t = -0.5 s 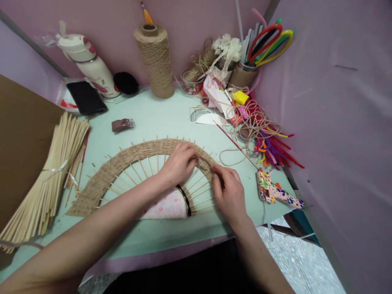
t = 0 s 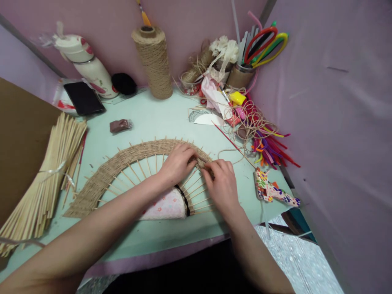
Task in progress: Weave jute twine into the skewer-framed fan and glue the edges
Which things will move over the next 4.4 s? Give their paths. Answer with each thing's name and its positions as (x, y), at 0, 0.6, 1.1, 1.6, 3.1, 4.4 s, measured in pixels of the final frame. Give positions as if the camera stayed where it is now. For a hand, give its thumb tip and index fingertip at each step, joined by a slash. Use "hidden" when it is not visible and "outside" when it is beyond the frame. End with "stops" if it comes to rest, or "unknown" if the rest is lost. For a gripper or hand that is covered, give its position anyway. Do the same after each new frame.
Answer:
left hand: (196, 160)/(197, 159) (192, 158)/(198, 151) (184, 160)/(198, 150) (191, 157)/(198, 157) (185, 157)/(193, 152) (184, 156)/(188, 156)
right hand: (204, 168)/(203, 168) (208, 163)/(207, 166) (205, 162)/(204, 164) (206, 162)/(203, 164) (200, 167)/(195, 159) (198, 173)/(194, 164)

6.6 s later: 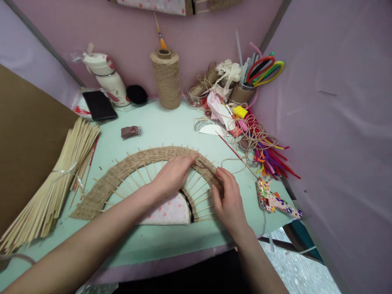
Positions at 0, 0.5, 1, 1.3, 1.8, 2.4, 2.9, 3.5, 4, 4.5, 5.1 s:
small plastic bag of brown clay: (130, 131) (130, 131) (130, 131) (130, 131) (128, 133) (165, 153) (178, 184) (183, 189) (185, 189) (188, 191) (190, 187)
left hand: (187, 167)/(199, 156) (183, 163)/(194, 150) (179, 161)/(188, 146) (172, 153)/(179, 135) (126, 132)/(111, 111) (165, 165)/(171, 148) (181, 192)/(185, 176) (177, 189)/(188, 182) (183, 191)/(191, 183) (187, 191)/(195, 187) (188, 188)/(196, 184)
right hand: (215, 185)/(215, 170) (215, 185)/(214, 171) (215, 186)/(213, 173) (217, 186)/(216, 174) (212, 187)/(211, 177) (199, 188)/(197, 179) (197, 187)/(192, 185) (195, 192)/(191, 185) (195, 193)/(191, 184) (195, 193)/(193, 189) (197, 193)/(197, 190)

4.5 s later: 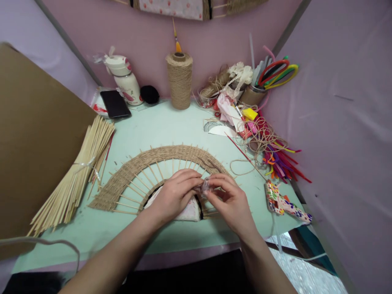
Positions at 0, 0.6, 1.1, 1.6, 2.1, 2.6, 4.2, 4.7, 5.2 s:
small plastic bag of brown clay: (202, 187) (204, 183) (199, 172) (149, 129) stops
small piece of brown clay: hidden hidden (217, 182) (221, 180) (215, 183) (230, 176) hidden hidden hidden
left hand: (199, 187)/(207, 184) (200, 185)/(208, 182) (194, 177)/(202, 174) (155, 131)/(149, 117) (211, 178)/(216, 180) (219, 189)/(222, 185) (214, 200)/(238, 177) (190, 166)/(213, 144) (239, 238)/(230, 171)
right hand: (207, 190)/(205, 186) (209, 190)/(209, 187) (225, 189)/(225, 192) (239, 183)/(227, 172) (226, 192)/(217, 179) (233, 178)/(232, 173) (253, 172)/(245, 137) (192, 251)/(215, 174) (267, 197)/(251, 150)

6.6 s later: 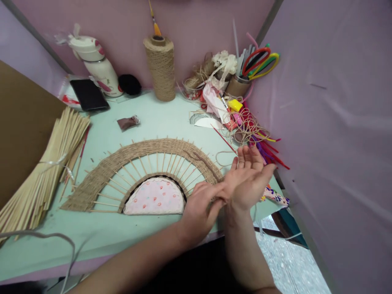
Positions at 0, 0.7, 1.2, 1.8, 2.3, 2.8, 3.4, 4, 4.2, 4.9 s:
small piece of brown clay: (223, 194) (207, 173) (204, 176) (204, 174) (203, 179) (207, 179) (205, 172) (207, 178) (206, 181) (217, 176)
left hand: (223, 198)/(225, 182) (205, 173)/(192, 155) (207, 175)/(195, 158) (202, 174)/(202, 164) (203, 172)/(203, 171) (205, 179)/(199, 165) (205, 177)/(206, 168) (205, 179)/(205, 175) (195, 170)/(198, 178) (202, 175)/(200, 163)
right hand: (275, 163)/(253, 146) (211, 176)/(210, 170) (201, 182)/(201, 171) (208, 178)/(204, 175) (208, 182)/(203, 184) (210, 181)/(208, 177) (209, 183)/(204, 166) (210, 183)/(211, 175) (209, 185)/(209, 175) (220, 179)/(220, 173)

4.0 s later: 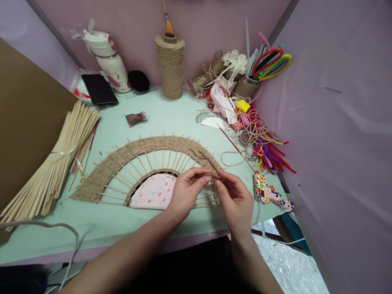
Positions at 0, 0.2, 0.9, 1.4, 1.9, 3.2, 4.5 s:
small piece of brown clay: (213, 176) (212, 179) (223, 176) (221, 174) (220, 169) (232, 189) hidden
left hand: (211, 177)/(211, 173) (201, 168)/(204, 177) (208, 174)/(206, 162) (208, 174)/(209, 171) (211, 179)/(195, 159) (231, 224)/(220, 174) (225, 194)/(224, 172)
right hand: (216, 181)/(218, 174) (215, 184)/(216, 174) (226, 178)/(226, 173) (225, 176)/(225, 170) (224, 172)/(225, 167) (279, 170)/(257, 152) (273, 159)/(256, 151)

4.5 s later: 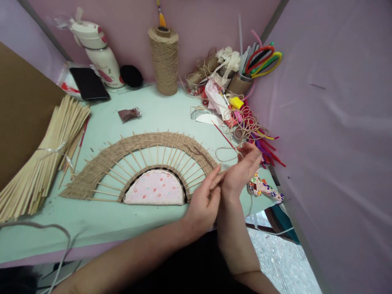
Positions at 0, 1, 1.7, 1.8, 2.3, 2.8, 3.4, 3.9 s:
small piece of brown clay: hidden hidden (224, 184) (223, 180) (226, 179) (222, 186) (218, 183) (215, 177)
right hand: (264, 152)/(248, 145) (258, 159)/(243, 148) (255, 152)/(247, 148) (258, 151)/(249, 148) (250, 153)/(243, 149) (246, 152)/(243, 147) (240, 165)/(236, 164) (214, 183)/(220, 173)

